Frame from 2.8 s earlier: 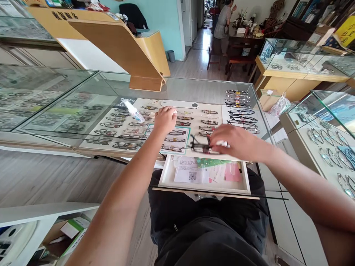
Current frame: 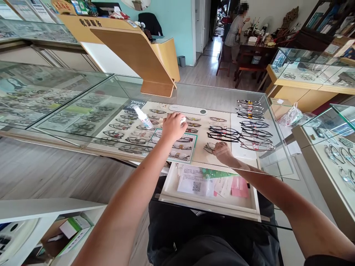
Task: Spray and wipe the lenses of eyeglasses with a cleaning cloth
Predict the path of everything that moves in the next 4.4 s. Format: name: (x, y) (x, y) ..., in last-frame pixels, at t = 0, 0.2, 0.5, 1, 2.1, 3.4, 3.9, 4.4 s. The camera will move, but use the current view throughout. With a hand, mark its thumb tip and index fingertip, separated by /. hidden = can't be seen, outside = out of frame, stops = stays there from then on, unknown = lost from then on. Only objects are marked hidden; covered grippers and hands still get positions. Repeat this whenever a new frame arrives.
bunch of dark eyeglasses with red and orange tags: hidden hidden (210, 198) (221, 116) (221, 121) stops

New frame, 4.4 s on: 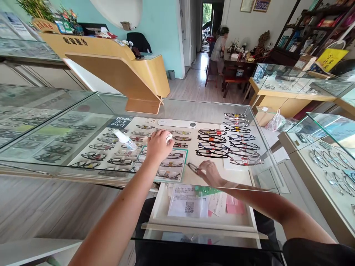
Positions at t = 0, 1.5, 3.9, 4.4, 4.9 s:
dark thin-framed eyeglasses: (196, 170) (210, 125) stops
right hand: (195, 174)/(196, 172) (211, 126)/(212, 125) unknown

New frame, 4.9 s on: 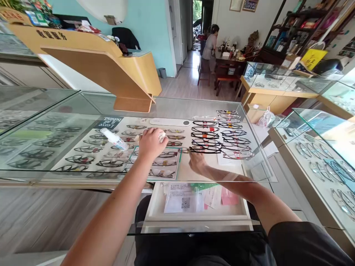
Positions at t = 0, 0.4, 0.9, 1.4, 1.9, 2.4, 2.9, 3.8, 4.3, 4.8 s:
cream cleaning cloth: (162, 137) (162, 136) (159, 136) (159, 136) (147, 144) (147, 144) (147, 144) (147, 144) (155, 139) (124, 174)
thin brown-framed eyeglasses: (187, 151) (179, 199) (191, 115) (203, 114) stops
bunch of brown thin-framed eyeglasses: (164, 169) (164, 169) (164, 169) (164, 169) (164, 169) (164, 169) (159, 171) (160, 178) (189, 226) (157, 161)
left hand: (165, 137)/(164, 134) (164, 135)/(166, 133) (162, 137)/(161, 131) (161, 137)/(161, 132) (148, 126)/(152, 124) (144, 177)/(138, 160) (149, 182)/(139, 165) (149, 182)/(138, 165) (164, 150)/(161, 137) (120, 176)/(127, 171)
right hand: (185, 166)/(185, 158) (193, 216)/(183, 204) (197, 121)/(195, 122) (202, 110)/(203, 113) (194, 219)/(193, 214) (192, 202)/(193, 204) (166, 182)/(166, 180) (163, 182)/(166, 182) (195, 230)/(197, 232) (169, 161)/(170, 164)

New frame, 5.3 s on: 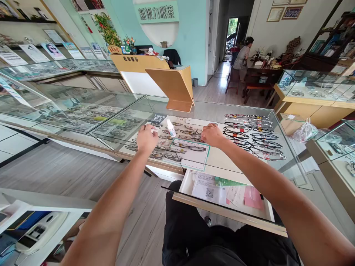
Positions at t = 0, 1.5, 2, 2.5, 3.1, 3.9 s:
bunch of black-framed eyeglasses: (196, 149) hidden hidden (197, 142) (202, 183) (201, 124)
right hand: (202, 139)/(203, 140) (197, 149)/(198, 147) unknown

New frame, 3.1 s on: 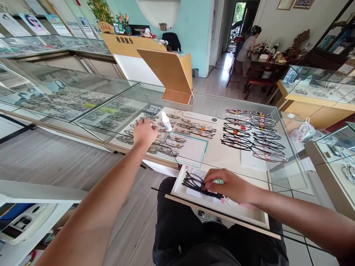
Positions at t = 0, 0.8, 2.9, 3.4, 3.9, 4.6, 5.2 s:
bunch of black-framed eyeglasses: (199, 185) (200, 118) (203, 120) stops
translucent gray-framed eyeglasses: hidden hidden hidden (197, 151) (195, 172) (204, 112) (204, 111)
right hand: (205, 183)/(203, 189) (203, 120)/(202, 122) unknown

